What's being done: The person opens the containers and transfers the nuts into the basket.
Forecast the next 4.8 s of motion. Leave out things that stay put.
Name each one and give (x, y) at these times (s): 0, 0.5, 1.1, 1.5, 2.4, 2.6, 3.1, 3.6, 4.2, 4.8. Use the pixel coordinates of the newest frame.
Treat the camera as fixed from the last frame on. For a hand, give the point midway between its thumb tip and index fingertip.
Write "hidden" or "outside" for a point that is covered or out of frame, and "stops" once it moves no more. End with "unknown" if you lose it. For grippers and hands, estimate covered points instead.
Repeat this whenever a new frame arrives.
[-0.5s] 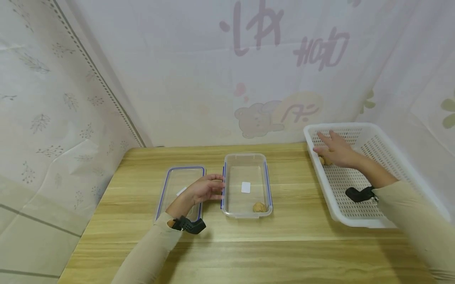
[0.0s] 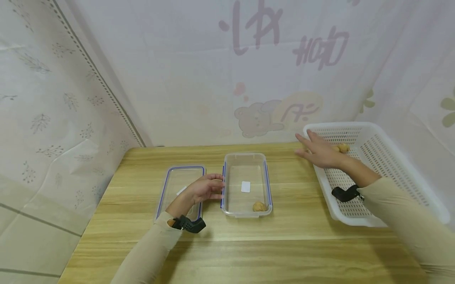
light brown walnut: (259, 207) (259, 207) (259, 207) (259, 207) (259, 207) (259, 207) (258, 207) (257, 207) (253, 198) (268, 172)
right hand: (291, 143) (270, 150) (250, 163) (239, 176) (245, 208) (249, 210) (254, 213) (253, 212) (246, 200) (261, 173)

